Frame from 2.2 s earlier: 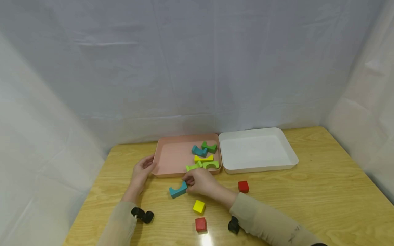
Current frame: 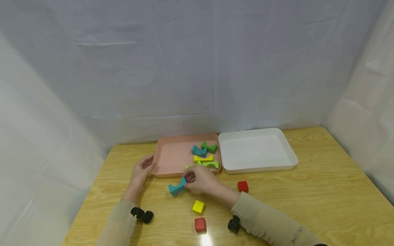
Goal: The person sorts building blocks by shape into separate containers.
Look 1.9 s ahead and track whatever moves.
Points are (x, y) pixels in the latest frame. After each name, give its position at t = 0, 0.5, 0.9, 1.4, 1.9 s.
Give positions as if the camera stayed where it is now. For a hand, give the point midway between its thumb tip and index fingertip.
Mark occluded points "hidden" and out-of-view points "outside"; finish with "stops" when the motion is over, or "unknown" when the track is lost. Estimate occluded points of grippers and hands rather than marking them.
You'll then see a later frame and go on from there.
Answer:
teal arch block: (177, 188) (177, 184) (178, 180) (181, 173) (183, 168)
right hand: (179, 180) (179, 177) (180, 173) (182, 167) (185, 163)

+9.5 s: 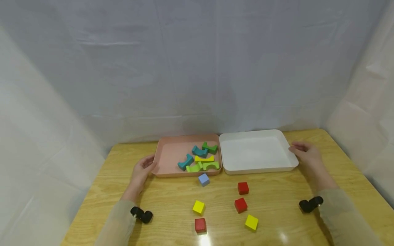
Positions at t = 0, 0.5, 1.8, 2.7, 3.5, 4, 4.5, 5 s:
left hand: (153, 157) (152, 157) (150, 156) (147, 159) (158, 167) (165, 176) (172, 182) (180, 188)

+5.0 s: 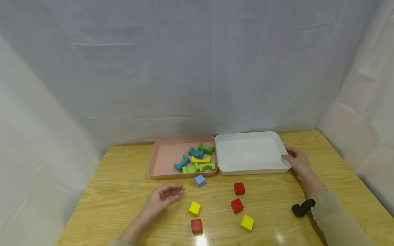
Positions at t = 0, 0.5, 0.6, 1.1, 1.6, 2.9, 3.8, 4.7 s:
yellow cube: (195, 208) (195, 208) (195, 208) (195, 208) (195, 208) (195, 209) (194, 206) (194, 200)
left hand: (176, 189) (182, 194) (183, 194) (186, 198) (188, 201) (189, 203) (188, 199) (187, 193)

